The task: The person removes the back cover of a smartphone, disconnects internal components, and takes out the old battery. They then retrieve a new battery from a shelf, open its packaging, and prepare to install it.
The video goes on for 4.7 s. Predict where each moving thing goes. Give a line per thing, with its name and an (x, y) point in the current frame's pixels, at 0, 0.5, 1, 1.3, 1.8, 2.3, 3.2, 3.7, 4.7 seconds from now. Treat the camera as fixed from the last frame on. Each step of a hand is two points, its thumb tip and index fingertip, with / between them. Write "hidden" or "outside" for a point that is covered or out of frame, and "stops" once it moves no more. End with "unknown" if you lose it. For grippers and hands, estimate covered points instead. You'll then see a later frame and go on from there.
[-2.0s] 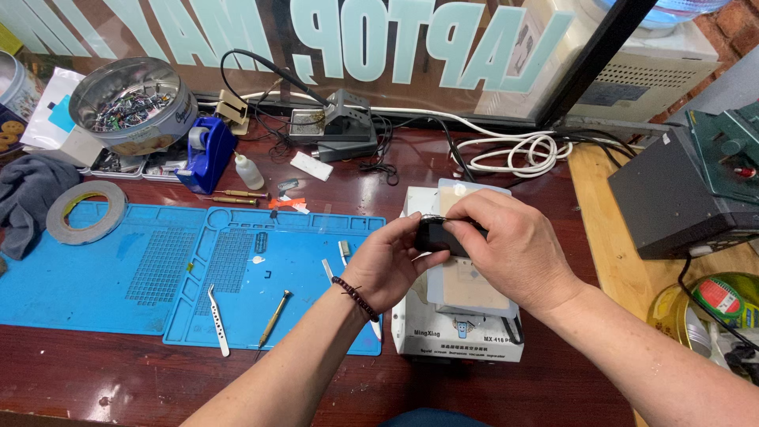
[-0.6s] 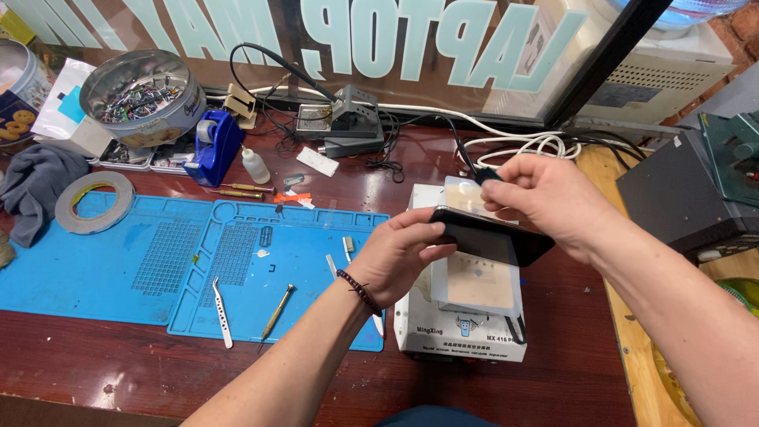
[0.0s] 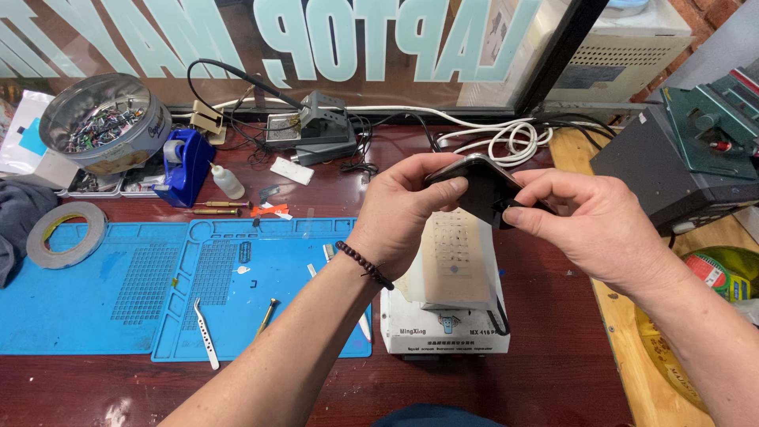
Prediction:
black smartphone: (486, 190) (479, 194) (448, 203) (450, 211) (448, 212) (448, 211) (454, 200) (439, 200) (434, 201)
dark razor blade: (503, 211) (509, 203) (531, 141) (464, 163) (457, 168) (458, 167) (458, 148) (464, 181) (459, 184)
left hand: (461, 185)/(464, 165) (460, 182)/(461, 159) (433, 177)/(442, 179) (437, 185)/(444, 189) (437, 185)/(444, 187) (439, 184)/(447, 188) (492, 216)/(435, 157) (367, 152)/(438, 167) (375, 160)/(431, 168)
right hand: (514, 217)/(511, 212) (511, 215)/(510, 208) (532, 155)/(533, 148) (482, 172)/(479, 160) (473, 177)/(471, 166) (477, 177)/(475, 169) (464, 158)/(464, 155) (476, 191)/(478, 188) (464, 198)/(472, 195)

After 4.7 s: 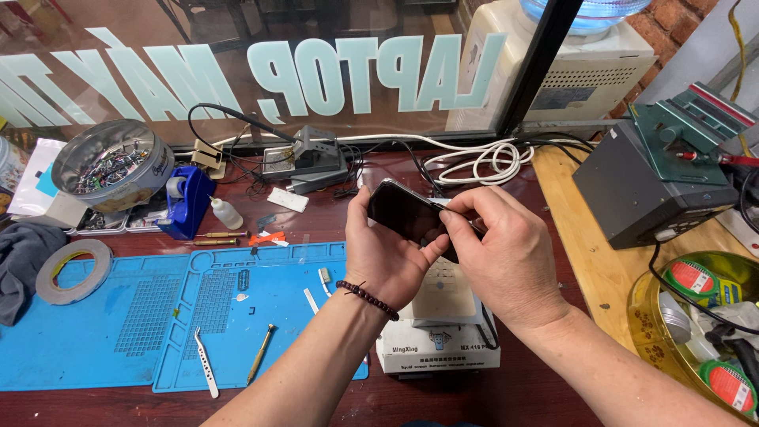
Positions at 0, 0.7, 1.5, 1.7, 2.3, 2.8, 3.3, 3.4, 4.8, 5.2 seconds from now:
black smartphone: (421, 221) (419, 223) (426, 240) (422, 236) (426, 221) (423, 219) (423, 217) (424, 217) (420, 232) (423, 232)
dark razor blade: (440, 203) (441, 204) (435, 222) (436, 221) (445, 189) (443, 186) (443, 184) (443, 182) (469, 182) (491, 271)
left hand: (363, 185)/(417, 189) (362, 185)/(415, 194) (362, 194)/(417, 213) (361, 186)/(416, 208) (382, 175)/(434, 191) (378, 176)/(432, 187) (378, 176)/(434, 188) (380, 177)/(435, 186) (435, 211)/(408, 199) (437, 216)/(381, 184)
right hand: (446, 216)/(454, 213) (446, 216)/(453, 215) (437, 235)/(445, 238) (435, 234)/(432, 231) (443, 199)/(444, 197) (441, 195)/(445, 194) (441, 194)/(442, 195) (442, 193)/(445, 195) (467, 188)/(469, 187) (494, 264)/(507, 246)

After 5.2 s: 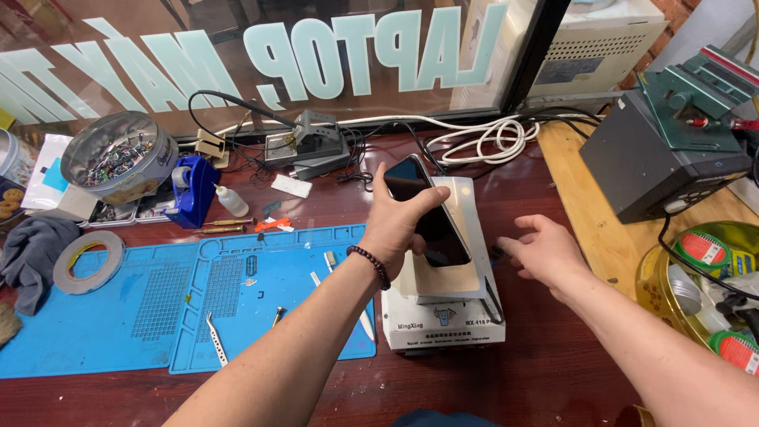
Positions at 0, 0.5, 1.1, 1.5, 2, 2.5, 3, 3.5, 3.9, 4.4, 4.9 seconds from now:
black smartphone: (428, 212) (423, 210) (424, 209) (425, 206) (425, 207) (421, 207) (422, 203) (408, 205) stops
dark razor blade: (498, 250) (516, 279) stops
left hand: (441, 194)/(385, 166) (427, 185)/(404, 175) (428, 197)/(389, 153) (424, 205)/(385, 155) (420, 206)/(388, 155) (417, 204)/(389, 158) (375, 171)/(425, 166) (365, 163)/(405, 183) (376, 161)/(414, 194) (391, 157)/(402, 192) (403, 154)/(410, 180)
right hand: (501, 243)/(515, 225) (443, 224)/(435, 213) (441, 223)/(433, 214) (439, 218)/(427, 211) (435, 217)/(427, 209) (439, 216)/(424, 204) (455, 202)/(444, 196) (446, 228)/(431, 216) (441, 228)/(427, 214) (443, 223)/(417, 181) (442, 223)/(426, 203)

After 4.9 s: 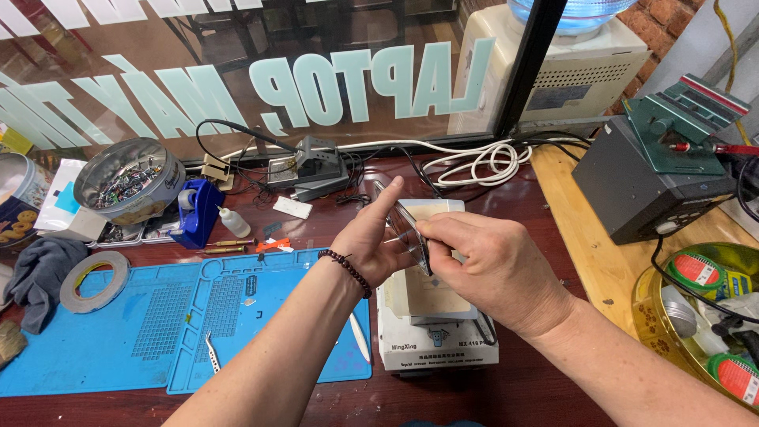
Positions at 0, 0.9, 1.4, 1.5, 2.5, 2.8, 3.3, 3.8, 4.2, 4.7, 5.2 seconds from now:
black smartphone: (404, 227) (396, 223) (412, 222) (421, 223) (426, 234) (426, 233) (427, 232) (422, 234) (418, 237) stops
dark razor blade: (510, 299) (510, 299) (510, 301) (509, 302) (512, 302) (512, 303) (513, 305) (518, 288) stops
left hand: (397, 178)/(406, 203) (374, 177)/(410, 199) (402, 248)/(413, 215) (401, 246)/(416, 221) (402, 248)/(414, 223) (402, 246)/(414, 222) (405, 247)/(415, 224) (402, 246)/(403, 220) (399, 246)/(391, 220) (393, 231)/(376, 233) (290, 273)/(290, 275)
right hand: (433, 246)/(417, 226) (517, 272)/(516, 262) (515, 313)/(517, 307) (514, 313)/(518, 305) (519, 314)/(526, 295) (519, 312)/(522, 288) (519, 316)/(538, 294) (530, 294)/(532, 291) (521, 298)/(512, 279) (521, 301)/(516, 291) (503, 194)/(503, 188)

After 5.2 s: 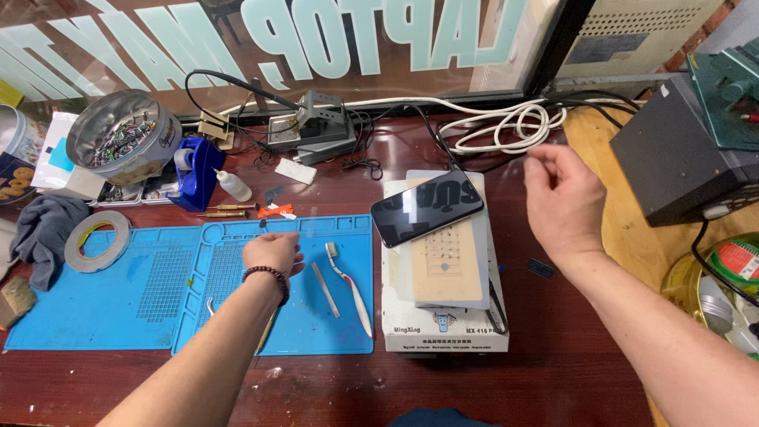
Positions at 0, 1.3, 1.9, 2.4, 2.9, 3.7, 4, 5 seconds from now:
black smartphone: (427, 208) (430, 211) (439, 205) (441, 215) (442, 214) (445, 217) stops
dark razor blade: hidden (379, 194) (508, 158) (478, 187) (459, 195) stops
left hand: (296, 238)/(295, 240) (390, 211)/(371, 212) (402, 213)/(395, 213) (399, 210)/(400, 205) (396, 184)/(411, 197) (406, 185)/(415, 201) stops
right hand: (528, 164)/(529, 158) (411, 198)/(395, 152) (515, 168)/(516, 159) (496, 190)/(495, 179) (486, 196)/(480, 185) (487, 206)/(483, 194) (485, 204)/(483, 193) (474, 200)/(478, 194)

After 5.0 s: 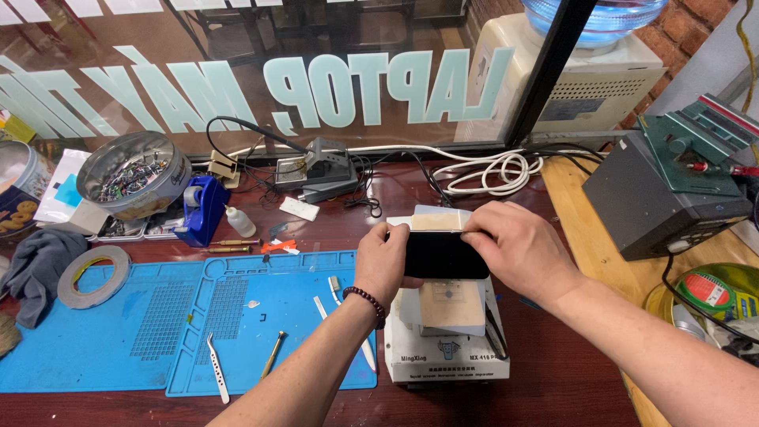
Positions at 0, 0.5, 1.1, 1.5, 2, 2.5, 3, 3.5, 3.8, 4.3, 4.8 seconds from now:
black smartphone: (441, 254) (443, 256) (441, 253) (437, 252) (441, 253) (442, 254) (440, 253) (445, 254) (431, 251) stops
dark razor blade: (459, 232) (460, 226) (455, 232) (447, 233) (444, 228) (445, 223) (438, 226) (441, 222) (436, 230) (424, 231) (424, 231)
left hand: (403, 227)/(409, 242) (402, 229)/(408, 244) (405, 222)/(414, 239) (397, 220)/(413, 235) (397, 222)/(413, 232) (398, 221)/(415, 233) (396, 224)/(412, 238) (400, 223)/(416, 236) (389, 225)/(410, 236) (390, 226)/(412, 238) (382, 222)/(415, 234)
right hand: (467, 235)/(471, 230) (460, 231)/(466, 234) (464, 235)/(466, 230) (458, 238)/(458, 232) (455, 235)/(456, 229) (450, 232)/(455, 229) (445, 229)/(447, 223) (445, 231)/(449, 229) (444, 233)/(445, 228) (435, 237)/(436, 232) (436, 235)/(437, 233)

